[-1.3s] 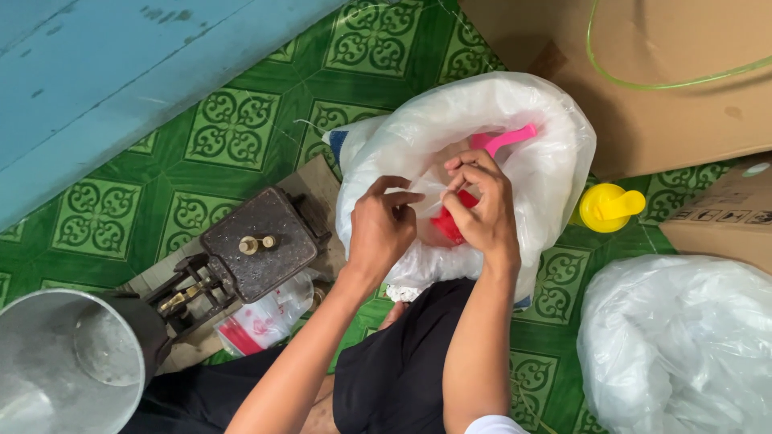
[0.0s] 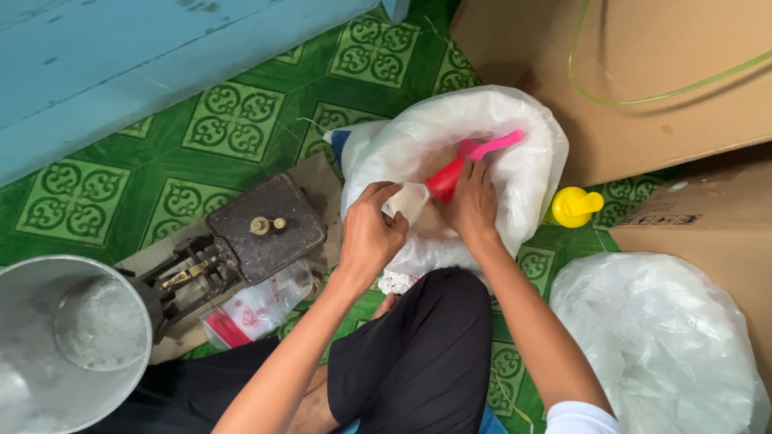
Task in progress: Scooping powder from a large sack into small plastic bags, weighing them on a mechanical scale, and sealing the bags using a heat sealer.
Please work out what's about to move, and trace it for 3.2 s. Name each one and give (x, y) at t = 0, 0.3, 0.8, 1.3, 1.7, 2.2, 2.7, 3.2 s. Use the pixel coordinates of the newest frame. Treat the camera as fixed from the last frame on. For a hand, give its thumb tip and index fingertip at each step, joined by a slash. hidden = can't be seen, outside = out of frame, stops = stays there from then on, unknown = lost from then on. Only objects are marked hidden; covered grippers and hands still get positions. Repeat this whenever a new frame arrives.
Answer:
small clear plastic bag: (407, 203) (406, 202) (408, 197) (430, 193) (424, 190) (411, 200) (380, 228) (218, 301)
red plastic scoop: (446, 181) (434, 187) (457, 186) (488, 184) (489, 181) (450, 192) (439, 210) (439, 210)
left hand: (397, 217)/(401, 189) (396, 218)/(400, 189) (403, 217)/(404, 184) (425, 215)/(422, 176) (419, 210)/(416, 173) (407, 220)/(408, 180) (374, 252)/(377, 203) (227, 322)/(218, 262)
right hand: (433, 203)/(468, 160) (423, 209)/(448, 176) (458, 182)/(484, 169) (491, 181)/(517, 164) (485, 182)/(515, 167) (438, 203)/(454, 190) (446, 201)/(468, 168) (210, 303)/(267, 298)

